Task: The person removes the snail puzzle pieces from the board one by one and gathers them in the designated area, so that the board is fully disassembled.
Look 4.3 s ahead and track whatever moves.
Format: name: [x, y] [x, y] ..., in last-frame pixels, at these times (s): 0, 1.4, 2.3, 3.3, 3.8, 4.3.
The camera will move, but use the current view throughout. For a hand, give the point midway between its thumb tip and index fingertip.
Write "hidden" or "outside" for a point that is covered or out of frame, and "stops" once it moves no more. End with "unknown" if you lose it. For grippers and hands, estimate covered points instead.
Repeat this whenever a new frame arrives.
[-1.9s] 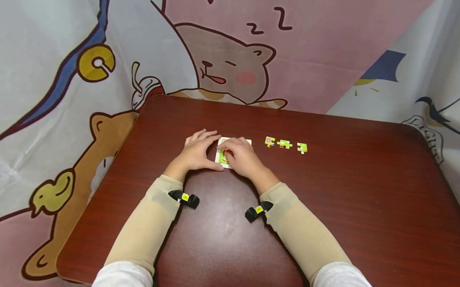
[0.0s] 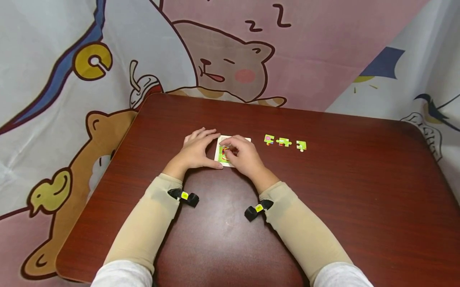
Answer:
green and red edge puzzle piece: [225, 150] [229, 149] [262, 149] [268, 149] stops
right hand: [229, 148] [229, 148] [263, 149] [272, 146] stops

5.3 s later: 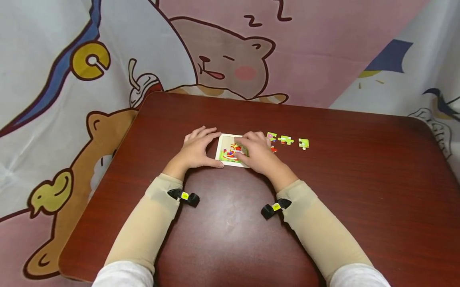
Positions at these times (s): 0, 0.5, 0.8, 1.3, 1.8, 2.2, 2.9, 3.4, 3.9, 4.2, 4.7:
pair of interlocked puzzle pieces: [239, 148] [239, 148] [239, 148] [239, 148] [239, 148] [240, 148] [250, 144] [276, 146] [281, 150] [283, 150] [291, 150]
right hand: [239, 147] [239, 148] [239, 148] [239, 148] [238, 148] [239, 147] [251, 142] [276, 145] [285, 146] [287, 147] [293, 154]

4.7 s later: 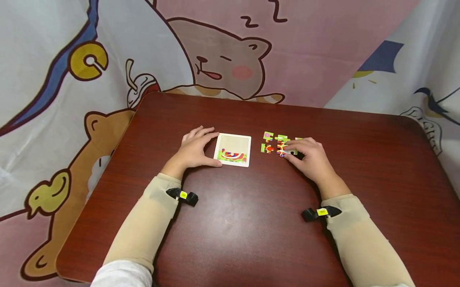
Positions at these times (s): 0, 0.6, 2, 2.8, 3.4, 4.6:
right hand: [290, 153] [293, 153] [293, 152] [296, 153] [285, 147] [226, 153]

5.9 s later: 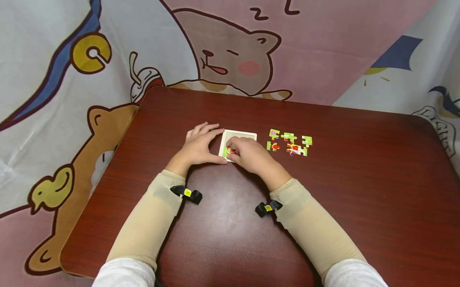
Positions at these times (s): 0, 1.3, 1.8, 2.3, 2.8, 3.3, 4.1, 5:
green corner puzzle piece with red tip: [229, 151] [231, 151] [230, 149] [242, 145] [261, 150] [270, 159] [271, 161] hidden
right hand: [232, 152] [234, 151] [232, 149] [242, 143] [264, 149] [276, 156] [276, 158] [252, 154]

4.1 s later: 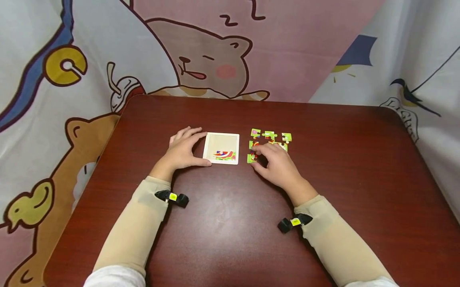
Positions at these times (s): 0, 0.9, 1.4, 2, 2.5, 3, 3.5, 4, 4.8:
red and purple striped puzzle piece: [221, 155] [221, 155] [220, 155] [220, 155] [219, 155] [219, 154] [219, 154] [221, 155] [257, 153]
right hand: [257, 156] [233, 154] [223, 154] [221, 155] [222, 156] [221, 155] [221, 156] [221, 155] [262, 149]

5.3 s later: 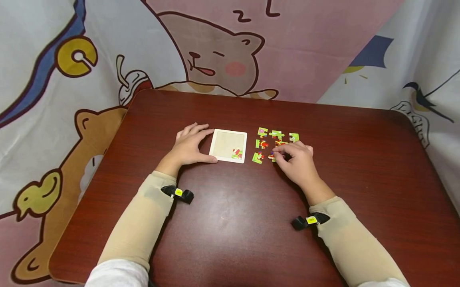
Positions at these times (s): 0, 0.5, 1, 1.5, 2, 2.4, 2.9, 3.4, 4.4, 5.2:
green corner puzzle piece with red spots: [237, 153] [237, 153] [237, 153] [237, 153] [237, 153] [237, 153] [238, 153] [237, 151] [238, 152] [279, 154]
right hand: [280, 152] [283, 155] [284, 154] [281, 150] [263, 147] [244, 149] [238, 153] [237, 155] [241, 149] [287, 149]

